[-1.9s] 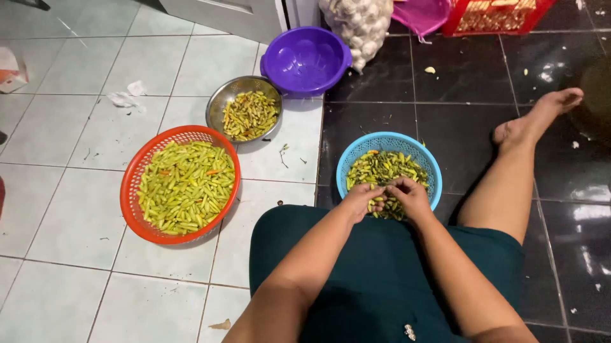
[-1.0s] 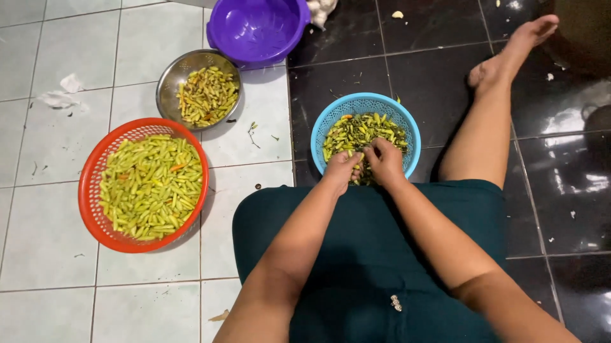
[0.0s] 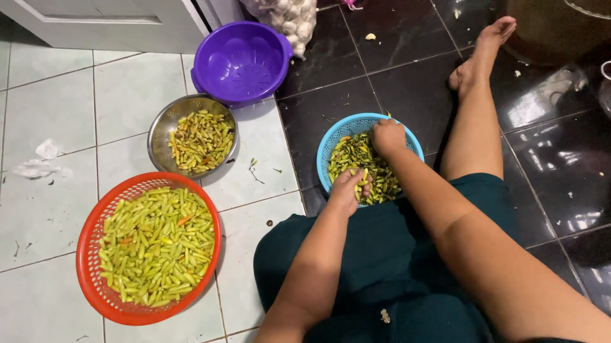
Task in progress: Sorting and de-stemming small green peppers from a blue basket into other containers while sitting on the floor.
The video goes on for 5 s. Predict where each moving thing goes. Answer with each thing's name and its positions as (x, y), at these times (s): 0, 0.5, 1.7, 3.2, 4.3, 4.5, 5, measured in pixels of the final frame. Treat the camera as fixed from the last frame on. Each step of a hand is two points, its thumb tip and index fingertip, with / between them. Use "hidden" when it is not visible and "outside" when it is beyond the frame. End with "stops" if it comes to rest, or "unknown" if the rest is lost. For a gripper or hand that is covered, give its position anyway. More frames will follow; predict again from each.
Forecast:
handful of small green peppers: (361, 183) (368, 183) (366, 169) (363, 171) (357, 173) (352, 170) (352, 168)
left hand: (362, 169)/(362, 172) (367, 171)/(373, 165) (366, 157)/(367, 165) (367, 161)/(366, 157) (354, 157)/(356, 157) (348, 155)/(351, 153) (348, 154)/(351, 152)
right hand: (374, 132)/(377, 130) (389, 140)/(389, 136) (380, 150)/(385, 154) (373, 162)/(374, 156) (377, 227)/(379, 233) (394, 258)/(396, 260) (390, 258)/(397, 257)

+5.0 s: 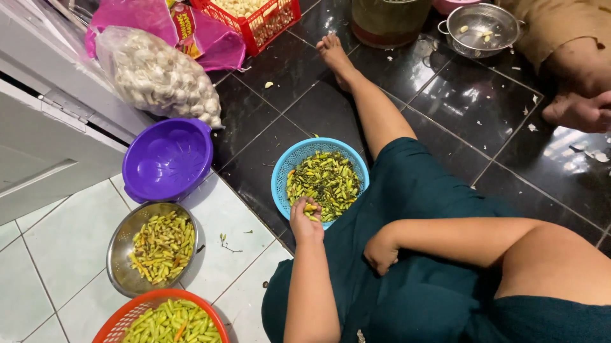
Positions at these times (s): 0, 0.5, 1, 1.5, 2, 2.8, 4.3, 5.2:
blue plastic basket: (320, 183) (320, 183) (320, 183) (320, 183) (320, 183) (318, 223) (308, 213) (311, 215)
handful of small green peppers: (311, 210) (309, 210) (307, 210) (301, 210) (181, 323) hidden hidden hidden
left hand: (302, 199)/(304, 197) (301, 199)/(302, 195) (298, 199)/(300, 196) (291, 205)/(291, 200) (156, 337)/(159, 331) (284, 239)/(270, 240) (261, 229)/(266, 237) (280, 236)/(268, 238)
right hand: (384, 274)/(391, 269) (380, 274)/(386, 271) (375, 278)/(381, 272) (366, 186)/(362, 190) (372, 188)/(369, 191) (359, 206)/(359, 191) (356, 192)/(345, 177) (327, 221)/(321, 213)

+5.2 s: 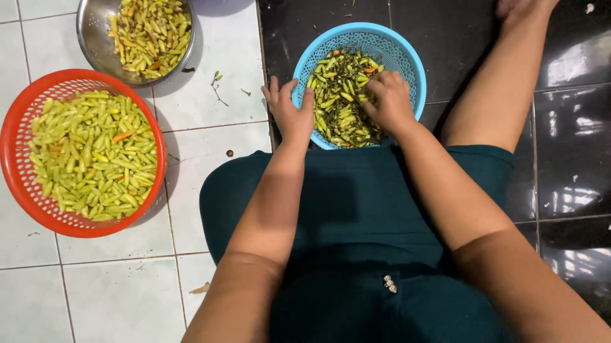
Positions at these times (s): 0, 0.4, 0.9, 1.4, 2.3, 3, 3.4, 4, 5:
handful of small green peppers: hidden (350, 105) (340, 115) (342, 116) (345, 117) (325, 112) (338, 121) (342, 111) (343, 118)
left hand: (310, 88)/(296, 80) (350, 110)/(352, 94) (329, 95)/(339, 89) (340, 114)/(341, 90) (344, 111)/(342, 100) (320, 94)/(326, 90) (326, 93)/(348, 100) (345, 112)/(348, 106) (349, 116)/(348, 115)
right hand: (365, 105)/(367, 93) (358, 109)/(355, 103) (370, 101)/(363, 97) (350, 115)/(352, 108) (350, 108)/(357, 107) (357, 110)/(361, 108) (365, 101)/(367, 103) (348, 111)/(354, 106) (370, 100)/(377, 101)

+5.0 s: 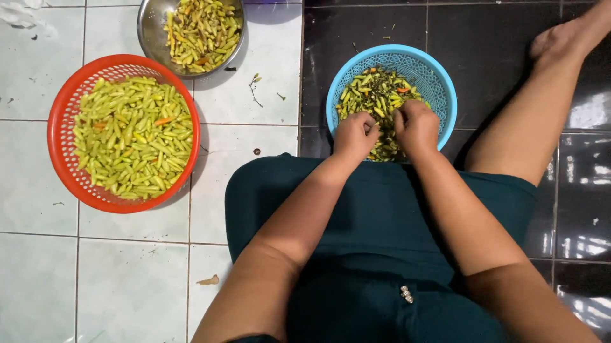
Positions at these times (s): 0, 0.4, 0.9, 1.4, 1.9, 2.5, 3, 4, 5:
handful of small green peppers: (368, 128) (362, 127) (348, 121) (360, 131) (363, 127) (353, 123) (351, 119) (357, 117) (358, 128)
left hand: (373, 127)/(373, 125) (355, 109)/(369, 113) (348, 100)/(348, 112) (369, 115)/(367, 120) (368, 116)/(366, 118) (359, 105)/(356, 112) (355, 101)/(355, 106) (357, 108)/(358, 108) (363, 109)/(369, 111)
right hand: (396, 113)/(402, 115) (406, 103)/(395, 101) (380, 130)/(382, 133) (387, 127)/(390, 120) (387, 120)/(388, 115) (404, 106)/(410, 98) (376, 118)/(383, 112) (399, 104)/(402, 96) (393, 100)/(393, 107)

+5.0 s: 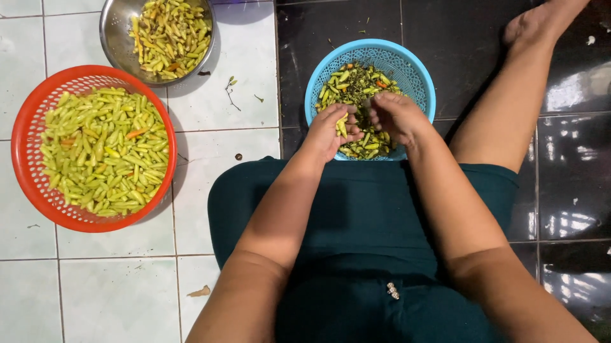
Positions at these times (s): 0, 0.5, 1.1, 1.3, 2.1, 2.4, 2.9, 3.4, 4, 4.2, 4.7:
left hand: (345, 106)/(353, 107) (335, 102)/(336, 101) (358, 120)/(357, 118) (358, 122)/(357, 120) (333, 97)/(350, 100) (331, 96)/(350, 101) (356, 112)/(360, 109) (358, 112)/(361, 118) (359, 110)/(365, 111) (359, 116)/(363, 112) (352, 111)/(356, 116)
right hand: (375, 95)/(376, 102) (372, 141)/(369, 136) (367, 120)/(368, 114) (367, 118)/(370, 117) (383, 102)/(385, 97) (377, 102)/(382, 97) (371, 108)/(377, 99) (363, 109)/(370, 108) (378, 105)/(379, 89) (370, 103)/(372, 97) (375, 100)/(375, 98)

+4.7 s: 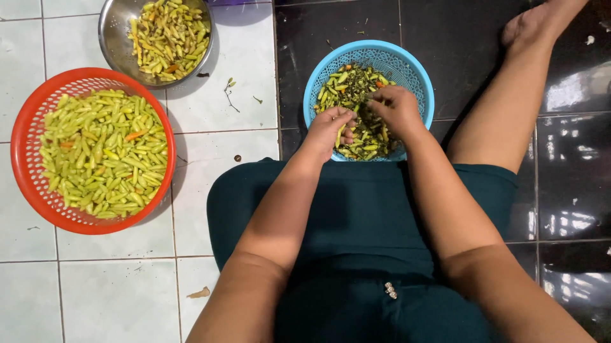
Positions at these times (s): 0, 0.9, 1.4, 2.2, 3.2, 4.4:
handful of small green peppers: (341, 131) (340, 127) (338, 126) (338, 122) (341, 127) (340, 116)
left hand: (350, 112)/(354, 117) (353, 111)/(351, 119) (339, 104)/(342, 108) (348, 110)/(349, 113) (353, 112)/(356, 111) (352, 114)/(351, 112)
right hand: (373, 100)/(373, 99) (356, 101)/(368, 114) (364, 106)/(367, 102) (358, 109)/(364, 113) (373, 101)/(372, 97) (364, 112)/(365, 99)

